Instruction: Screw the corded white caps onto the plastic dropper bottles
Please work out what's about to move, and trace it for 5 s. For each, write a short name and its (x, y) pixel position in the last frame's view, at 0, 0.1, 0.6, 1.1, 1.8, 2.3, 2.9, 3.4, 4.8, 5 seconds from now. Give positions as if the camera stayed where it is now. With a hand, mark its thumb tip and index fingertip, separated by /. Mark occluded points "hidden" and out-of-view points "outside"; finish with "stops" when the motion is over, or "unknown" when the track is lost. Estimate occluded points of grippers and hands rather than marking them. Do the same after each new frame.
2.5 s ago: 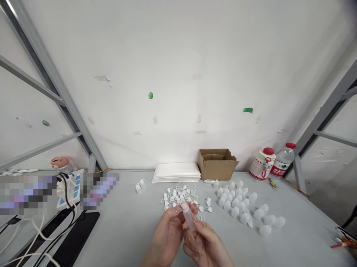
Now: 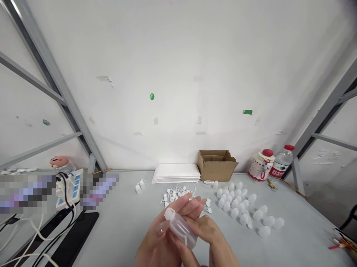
translucent plastic dropper bottle: (184, 231) (183, 232) (184, 235) (184, 234) (185, 233) (184, 229) (185, 230) (184, 228) (188, 226) (188, 223)
white corded cap: (170, 215) (170, 216) (171, 220) (171, 218) (172, 218) (173, 214) (173, 219) (172, 217) (181, 212) (181, 209)
left hand: (168, 219)/(183, 198) (167, 219)/(183, 198) (166, 238)/(184, 200) (164, 218)/(185, 199) (171, 225)/(190, 198) (170, 215)/(190, 196) (173, 218)/(187, 206) (175, 219)/(188, 217) (177, 214)/(191, 211) (177, 211)/(191, 202)
right hand: (181, 237)/(182, 225) (182, 237)/(182, 225) (180, 237)/(183, 229) (178, 229)/(181, 224) (181, 242)/(188, 226) (182, 232)/(184, 222) (187, 230)/(191, 224) (184, 229)/(186, 221) (195, 219)/(186, 236) (194, 218)/(184, 232)

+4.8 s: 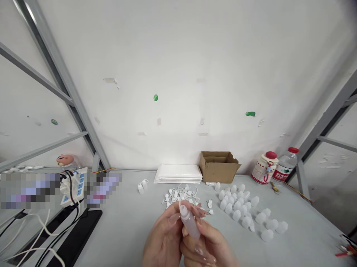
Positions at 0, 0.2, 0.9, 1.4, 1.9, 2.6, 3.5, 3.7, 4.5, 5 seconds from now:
translucent plastic dropper bottle: (191, 225) (191, 222) (200, 209) (223, 212) (216, 212) (197, 216) (195, 220) (195, 220) (196, 223) (193, 220)
white corded cap: (184, 211) (184, 209) (189, 202) (214, 204) (207, 204) (187, 209) (184, 211) (184, 210) (185, 214) (184, 208)
left hand: (180, 213)/(194, 211) (180, 210)/(193, 202) (182, 220)/(186, 195) (172, 214)/(174, 205) (172, 204)/(173, 203) (189, 212)/(188, 207) (185, 210)/(184, 207) (186, 209)/(184, 203) (187, 213)/(187, 207) (183, 205)/(184, 197)
right hand: (197, 219)/(188, 235) (197, 217)/(187, 231) (199, 215)/(200, 208) (221, 214)/(220, 211) (213, 216)/(213, 212) (198, 221)/(198, 214) (194, 226)/(194, 220) (196, 227)/(194, 220) (193, 227)/(194, 222) (192, 222)/(193, 222)

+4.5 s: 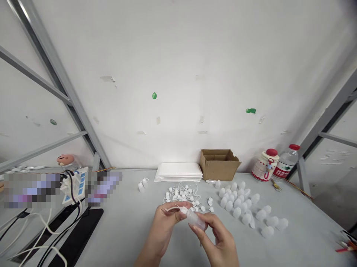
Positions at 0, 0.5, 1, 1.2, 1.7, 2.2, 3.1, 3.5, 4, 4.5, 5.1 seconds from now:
left hand: (187, 211)/(187, 205) (183, 203)/(184, 195) (186, 205)/(188, 198) (184, 204)/(185, 202) (186, 202)/(188, 203) (185, 205)/(190, 203) (173, 197)/(175, 198) (174, 197)/(176, 199) (175, 198)/(177, 199) (178, 201)/(180, 202) (178, 201)/(180, 204)
right hand: (194, 225)/(195, 220) (192, 220)/(193, 219) (193, 219)/(192, 219) (191, 222)/(192, 218) (194, 220)/(195, 214) (192, 219)/(190, 228) (191, 220)/(194, 233) (194, 218)/(197, 231) (194, 219)/(197, 232) (197, 225)/(197, 235) (196, 226)/(197, 236)

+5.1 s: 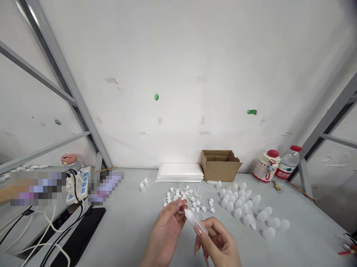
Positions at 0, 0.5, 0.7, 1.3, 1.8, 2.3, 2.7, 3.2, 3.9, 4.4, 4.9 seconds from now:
translucent plastic dropper bottle: (197, 224) (197, 225) (198, 225) (197, 226) (195, 224) (193, 223) (191, 222) (148, 203) (135, 192) (136, 193) (140, 192)
white corded cap: (189, 214) (188, 215) (189, 214) (188, 214) (187, 213) (186, 212) (184, 214) (154, 197) (139, 189) stops
left hand: (180, 200)/(182, 203) (179, 200)/(182, 203) (179, 201)/(181, 206) (179, 202)/(181, 205) (182, 202)/(186, 206) (182, 203)/(185, 205) (179, 204)/(181, 207) (159, 198)/(156, 195) (143, 189)/(140, 187) (143, 190)/(141, 189) (145, 191)/(133, 186)
right hand: (197, 225)/(198, 236) (196, 226)/(196, 236) (197, 225)/(195, 235) (196, 227)/(194, 237) (194, 226)/(193, 235) (192, 225)/(190, 233) (193, 225)/(188, 229) (185, 224)/(181, 215) (184, 228)/(179, 229) (198, 223)/(194, 224) (208, 223)/(203, 222)

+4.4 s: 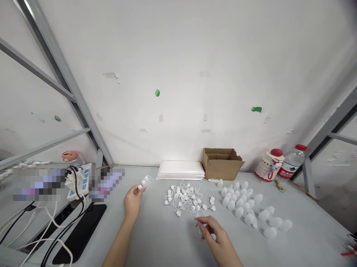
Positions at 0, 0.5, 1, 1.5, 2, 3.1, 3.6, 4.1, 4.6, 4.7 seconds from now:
translucent plastic dropper bottle: (239, 213) (239, 213) (239, 213) (248, 214) (231, 224) (222, 224) (206, 216) (194, 216) (186, 221) (186, 221)
white corded cap: (178, 213) (178, 213) (178, 213) (177, 211) hidden (187, 207) (192, 203) (188, 205) (185, 208) (185, 208)
left hand: (143, 188)/(141, 187) (145, 189)/(134, 183) (174, 209)/(172, 202) (177, 213)/(179, 209) (194, 215)/(198, 218) (191, 205)/(192, 206) (191, 203)/(191, 198) (189, 206)/(190, 203) (189, 206)/(191, 206) (190, 206)/(191, 207)
right hand: (199, 222)/(195, 222) (209, 222)/(204, 221) (245, 211)/(247, 207) (240, 210)/(240, 211) (219, 220)/(219, 221) (215, 223)/(213, 220) (200, 218)/(197, 210) (191, 217)/(189, 214) (188, 221)/(187, 216) (189, 221)/(188, 216)

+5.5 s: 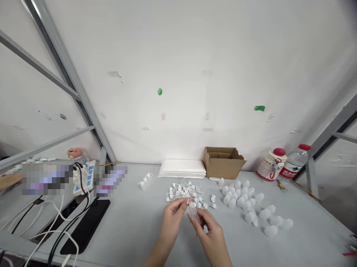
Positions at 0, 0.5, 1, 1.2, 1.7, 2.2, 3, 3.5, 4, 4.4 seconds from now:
translucent plastic dropper bottle: (194, 212) (195, 213) (195, 213) (195, 213) (194, 215) (195, 216) (195, 221) (196, 223) (197, 222) (194, 219)
left hand: (189, 200)/(193, 199) (188, 200)/(195, 200) (188, 205)/(194, 199) (186, 207)/(194, 198) (188, 206)/(195, 201) (187, 209)/(196, 206) (188, 208)/(199, 210) (191, 211)/(202, 213) (190, 210)/(202, 212) (189, 204)/(195, 211)
right hand: (191, 215)/(190, 212) (193, 215)/(192, 211) (192, 215)/(192, 211) (191, 215)/(192, 213) (190, 217)/(189, 216) (195, 217)/(194, 228) (200, 217)/(190, 223) (198, 218)/(195, 237) (203, 220)/(191, 226) (193, 223)/(187, 224)

